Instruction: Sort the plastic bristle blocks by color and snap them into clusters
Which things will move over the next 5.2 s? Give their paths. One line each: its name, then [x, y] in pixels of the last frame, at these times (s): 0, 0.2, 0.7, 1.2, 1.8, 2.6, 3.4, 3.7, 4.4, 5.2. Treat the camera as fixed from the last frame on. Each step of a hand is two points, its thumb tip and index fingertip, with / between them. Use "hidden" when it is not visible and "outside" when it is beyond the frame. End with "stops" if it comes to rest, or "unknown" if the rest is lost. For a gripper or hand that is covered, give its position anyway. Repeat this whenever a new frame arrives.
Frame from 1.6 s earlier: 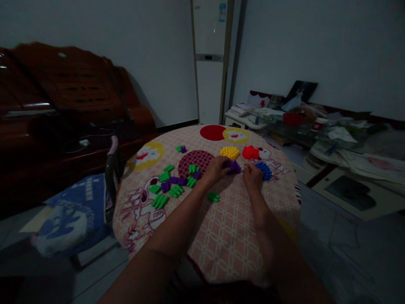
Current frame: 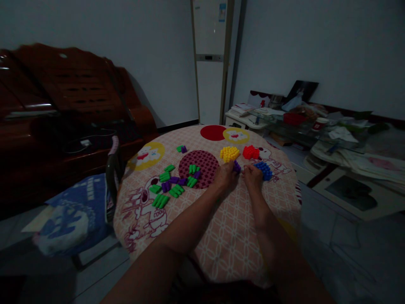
purple bristle block: [197, 175] [197, 175] hidden hidden [202, 161] [230, 170] hidden hidden hidden hidden
purple bristle block: [182, 181] [182, 181] [182, 181] [182, 181] [182, 181] [182, 181] [187, 172] [216, 164] hidden hidden
left hand: [234, 173]/[235, 168] [225, 166]/[225, 163] [198, 174]/[199, 169] [205, 171]/[207, 167] [204, 160]/[207, 159] [227, 173]/[232, 169] [184, 177]/[184, 177] [215, 168]/[215, 164] [241, 171]/[241, 171] [192, 146]/[192, 135]

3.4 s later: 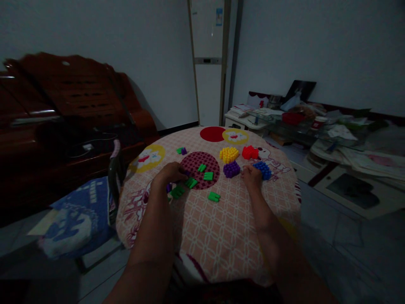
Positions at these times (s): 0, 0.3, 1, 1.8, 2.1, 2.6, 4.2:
purple bristle block: [187, 173] [215, 165] hidden hidden hidden hidden hidden
purple bristle block: [184, 151] [184, 151] [184, 151] hidden hidden [226, 166] hidden
purple bristle block: [175, 181] [175, 181] [175, 181] [175, 181] [175, 181] [175, 181] [185, 178]
left hand: [184, 178]/[184, 178] [214, 168]/[215, 165] [240, 171]/[241, 171] [191, 148]/[191, 137] [186, 154]/[186, 152] [227, 168]/[230, 167] [178, 179]/[181, 176]

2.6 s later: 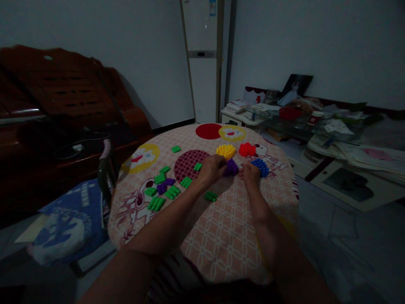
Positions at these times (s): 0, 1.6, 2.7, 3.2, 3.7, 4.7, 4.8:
purple bristle block: [170, 182] [181, 178] hidden hidden hidden hidden hidden
purple bristle block: [162, 188] [162, 188] [162, 188] [162, 188] [163, 186] [235, 159] [233, 159]
left hand: [224, 167]/[227, 165] [174, 179]/[177, 176] [237, 171]/[236, 171] [232, 173]/[232, 168] [157, 192]/[159, 189] [233, 161]/[230, 158] [232, 162]/[229, 159]

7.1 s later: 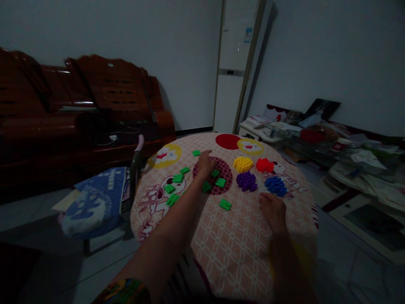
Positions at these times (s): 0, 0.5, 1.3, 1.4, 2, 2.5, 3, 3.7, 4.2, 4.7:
green bristle block: [225, 204] [225, 204] [225, 204] [225, 204] [217, 203] [266, 192] [258, 194] [263, 199] [262, 198] hidden
green bristle block: [189, 192] [189, 192] [189, 192] [189, 192] [201, 193] hidden hidden hidden hidden hidden
left hand: [213, 160]/[212, 151] [209, 154]/[205, 152] [195, 168]/[196, 163] [182, 166]/[181, 161] [208, 180]/[211, 173] [210, 178]/[214, 175] [219, 189]/[215, 186] [247, 201]/[250, 191] [260, 207]/[259, 193] [256, 207]/[258, 195]
right hand: [260, 197]/[258, 196] [258, 197]/[255, 199] [259, 197]/[254, 199] [259, 197]/[255, 199] [215, 210]/[217, 202] [270, 196]/[266, 197] [262, 199]/[260, 200] [264, 205]/[264, 208] [266, 203]/[265, 208] [272, 203]/[268, 210]

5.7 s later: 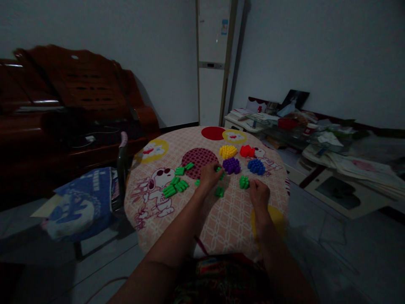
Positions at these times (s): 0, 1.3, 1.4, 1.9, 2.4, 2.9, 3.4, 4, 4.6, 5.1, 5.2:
left hand: [221, 169]/[221, 170] [234, 183]/[236, 169] [221, 172]/[224, 163] [182, 169]/[180, 167] [232, 177]/[232, 174] [234, 187]/[236, 179] [236, 189]/[237, 181] [182, 186]/[187, 180] [182, 184]/[186, 181] [224, 174]/[228, 172] [230, 176]/[233, 174]

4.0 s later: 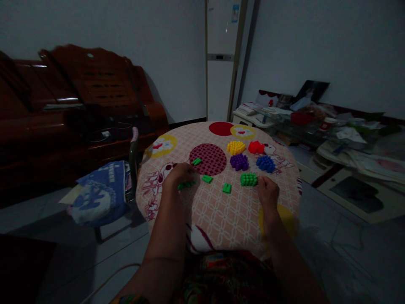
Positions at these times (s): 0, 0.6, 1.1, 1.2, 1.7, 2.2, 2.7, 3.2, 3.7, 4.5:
green bristle block: [227, 187] [227, 187] [227, 187] [227, 187] [227, 187] [227, 187] [227, 187] [227, 187] [227, 187] [244, 179]
left hand: [189, 180]/[194, 175] [189, 179]/[193, 176] [232, 170]/[236, 168] [237, 172]/[240, 171] [236, 173]/[238, 173] [200, 164]/[202, 161] [237, 168]/[242, 167] [258, 187]/[260, 186] [226, 171]/[226, 171] [244, 185]/[242, 183]

